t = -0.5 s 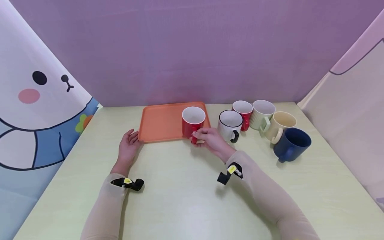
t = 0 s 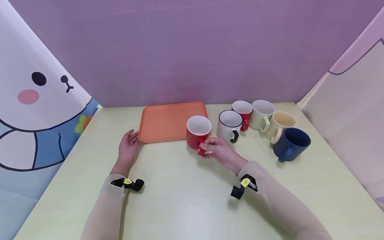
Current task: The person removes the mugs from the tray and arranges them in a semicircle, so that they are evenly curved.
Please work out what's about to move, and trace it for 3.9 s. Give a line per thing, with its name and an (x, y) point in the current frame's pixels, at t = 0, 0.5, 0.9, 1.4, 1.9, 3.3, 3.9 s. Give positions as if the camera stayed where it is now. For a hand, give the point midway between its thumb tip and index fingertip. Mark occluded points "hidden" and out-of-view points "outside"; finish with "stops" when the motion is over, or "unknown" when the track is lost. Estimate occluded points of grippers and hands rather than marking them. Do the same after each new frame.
large red mug with white interior: (199, 133) (207, 144) (217, 151) (232, 159) (257, 158) (271, 155) (274, 154)
right hand: (200, 146) (210, 160) (222, 169) (240, 177) (265, 176) (277, 169) (277, 168)

